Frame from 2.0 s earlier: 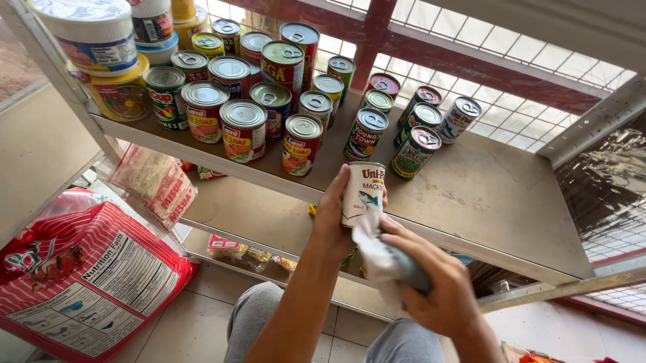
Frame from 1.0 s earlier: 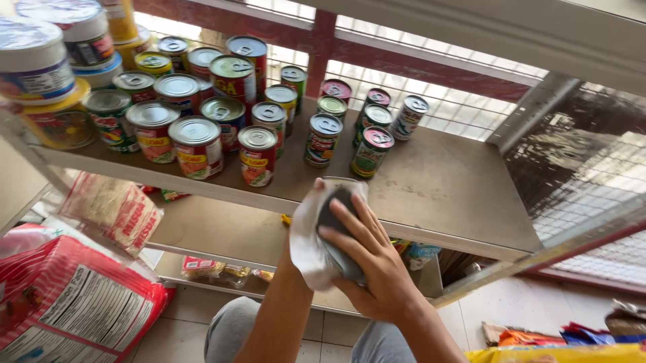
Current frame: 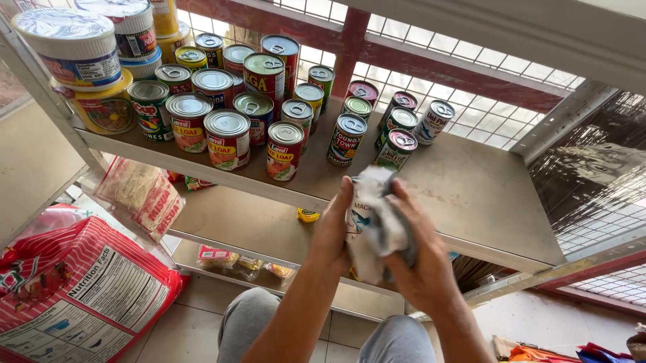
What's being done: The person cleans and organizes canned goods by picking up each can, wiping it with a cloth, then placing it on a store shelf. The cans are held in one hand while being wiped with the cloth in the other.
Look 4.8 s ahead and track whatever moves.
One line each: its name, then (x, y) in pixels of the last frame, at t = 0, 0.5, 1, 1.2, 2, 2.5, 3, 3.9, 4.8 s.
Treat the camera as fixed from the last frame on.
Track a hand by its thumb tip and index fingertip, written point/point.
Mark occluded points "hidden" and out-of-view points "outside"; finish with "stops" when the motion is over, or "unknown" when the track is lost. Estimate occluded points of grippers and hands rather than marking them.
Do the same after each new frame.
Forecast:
white and grey cloth: (384, 224) (404, 216) (411, 239) (369, 228) (401, 296) (367, 227) (405, 223) (357, 273) (362, 214)
left hand: (338, 179)/(374, 188) (325, 177)/(362, 183) (343, 181)/(368, 190) (345, 188)/(371, 192) (330, 182)/(364, 187) (338, 185)/(373, 187) (335, 182)/(373, 186) (332, 187)/(359, 197) (334, 181)/(367, 180)
right hand: (390, 242)/(400, 198) (406, 235)/(416, 191) (411, 250)/(411, 216) (388, 256)/(385, 211) (425, 302)/(396, 265) (395, 269)/(379, 214) (424, 254)/(412, 203) (392, 295)/(372, 259) (383, 240)/(378, 201)

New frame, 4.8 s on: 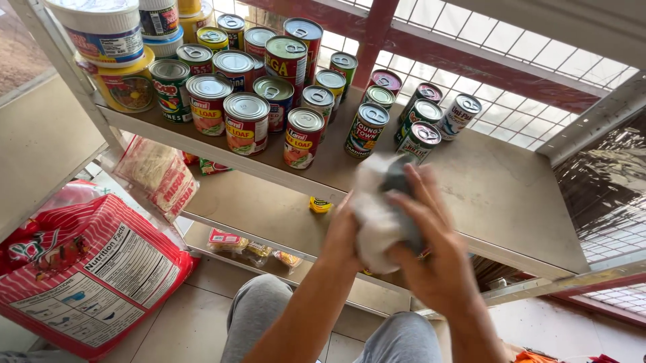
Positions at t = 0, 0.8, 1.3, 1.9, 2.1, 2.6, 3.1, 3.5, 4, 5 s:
white Uni-Pak mackerel can: hidden (362, 204) (369, 195) (375, 198) (369, 201) (368, 197) (371, 194) (373, 199) (375, 205) (381, 197)
white and grey cloth: (385, 210) (382, 289) (364, 255) (374, 259) (424, 238) (402, 276) (371, 248) (378, 213) (413, 209) (412, 285)
left hand: (356, 174)/(390, 175) (348, 171)/(375, 181) (343, 174)/(378, 187) (344, 174)/(380, 185) (351, 173)/(375, 182) (348, 171)/(378, 184) (346, 172)/(386, 184) (352, 183)/(382, 182) (357, 176)/(391, 177) (362, 175)/(382, 179)
right hand: (405, 238)/(403, 197) (402, 290)/(387, 262) (394, 279)/(377, 245) (402, 282)/(384, 243) (437, 260)/(423, 219) (423, 278)/(406, 244) (407, 282)/(386, 244) (406, 257)/(390, 210) (427, 252)/(413, 209) (442, 292)/(413, 256)

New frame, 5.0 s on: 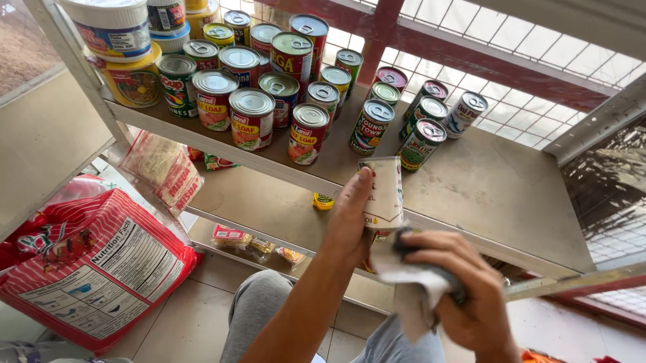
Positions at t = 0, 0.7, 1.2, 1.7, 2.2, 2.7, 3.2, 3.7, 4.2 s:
white Uni-Pak mackerel can: (383, 193) (386, 198) (391, 204) (390, 198) (395, 210) (403, 216) (402, 212) (418, 195) (418, 201)
white and grey cloth: (414, 280) (449, 243) (434, 269) (416, 262) (433, 232) (448, 235) (441, 241) (408, 252) (402, 251)
left hand: (364, 171)/(384, 175) (356, 173)/(388, 174) (366, 178)/(402, 185) (366, 177)/(393, 181) (373, 183)/(398, 184) (378, 186)/(416, 193) (387, 194)/(394, 182) (393, 192)/(401, 179) (390, 193)/(402, 187)
right hand: (444, 287)/(415, 251) (458, 261)/(451, 233) (453, 279)/(441, 248) (423, 266)/(421, 236) (439, 247)/(438, 210) (450, 252)/(452, 218) (449, 267)/(436, 226) (434, 271)/(414, 232) (428, 279)/(404, 243)

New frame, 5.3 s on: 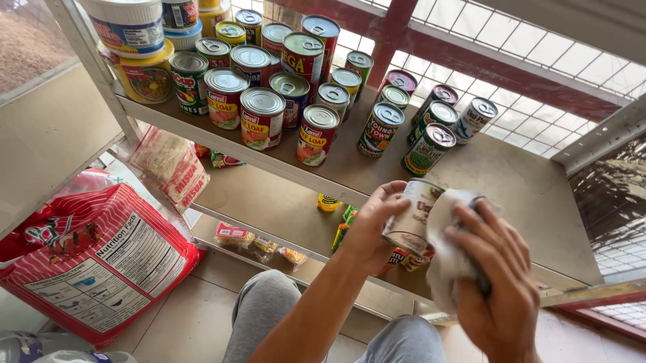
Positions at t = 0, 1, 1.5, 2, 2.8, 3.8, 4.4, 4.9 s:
white Uni-Pak mackerel can: (415, 216) (420, 206) (398, 216) (398, 214) (395, 211) (404, 210) (369, 161) (365, 153)
white and grey cloth: (457, 247) (406, 246) (441, 236) (447, 235) (414, 250) (412, 318) (372, 338) (363, 327)
left hand: (399, 194)/(410, 183) (395, 188)/(415, 194) (386, 191)/(406, 180) (384, 190)/(414, 197) (391, 190)/(410, 192) (420, 211)/(413, 180) (389, 180)/(363, 141) (378, 185)/(355, 151)
right hand: (461, 266)/(444, 234) (419, 273)/(401, 243) (431, 257)/(421, 228) (434, 267)/(424, 233) (427, 262)/(412, 222) (427, 318)/(418, 289) (381, 338)/(374, 317) (368, 329)/(365, 309)

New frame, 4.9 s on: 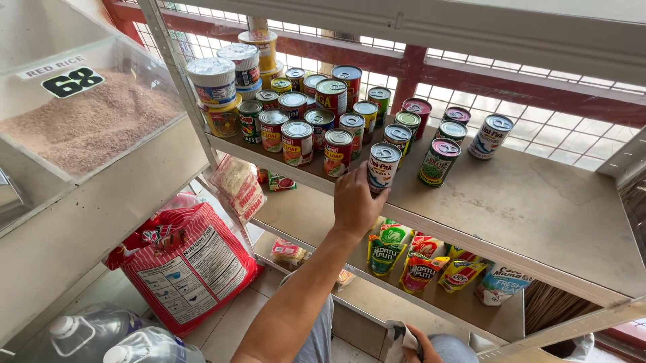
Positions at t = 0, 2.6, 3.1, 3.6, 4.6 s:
white and grey cloth: (401, 341) hidden hidden hidden (421, 232)
yellow Argentina can: hidden outside (491, 240) (442, 214) (437, 205)
left hand: (388, 190)/(367, 163) outside (498, 247)/(499, 213) (437, 203)/(452, 193) (415, 199)/(444, 205)

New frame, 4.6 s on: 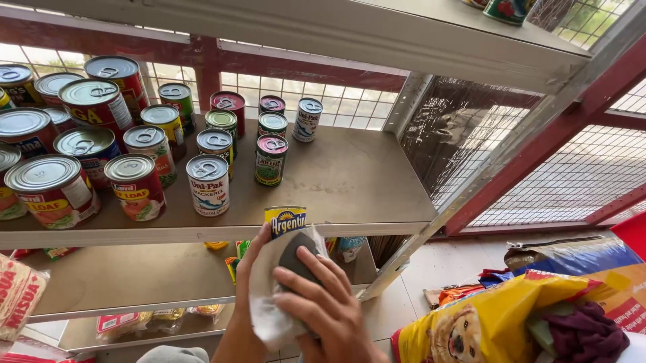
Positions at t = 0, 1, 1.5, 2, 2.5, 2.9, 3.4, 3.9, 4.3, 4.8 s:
white and grey cloth: (284, 284) (285, 272) (279, 256) (290, 260) (329, 259) (283, 266) (310, 256) (281, 257) (295, 271) (324, 271)
yellow Argentina can: (286, 230) (292, 223) (294, 232) (295, 240) (297, 249) (296, 246) (294, 242) (279, 231) (267, 222) (283, 242)
left hand: (260, 233)/(293, 227) (265, 232)/(298, 228) (263, 240)/(293, 226) (263, 244)/(300, 226) (268, 234)/(303, 228) (270, 237)/(300, 225) (275, 240)/(300, 231) (261, 245)/(289, 226) (251, 231)/(281, 223) (258, 230)/(286, 228)
right hand: (296, 313)/(284, 286) (291, 309)/(278, 275) (286, 283)/(301, 233) (301, 289)/(309, 240) (325, 278)/(342, 232) (302, 308)/(279, 256) (316, 274)/(329, 223) (295, 289)/(298, 234) (289, 304)/(297, 258) (325, 297)/(328, 250)

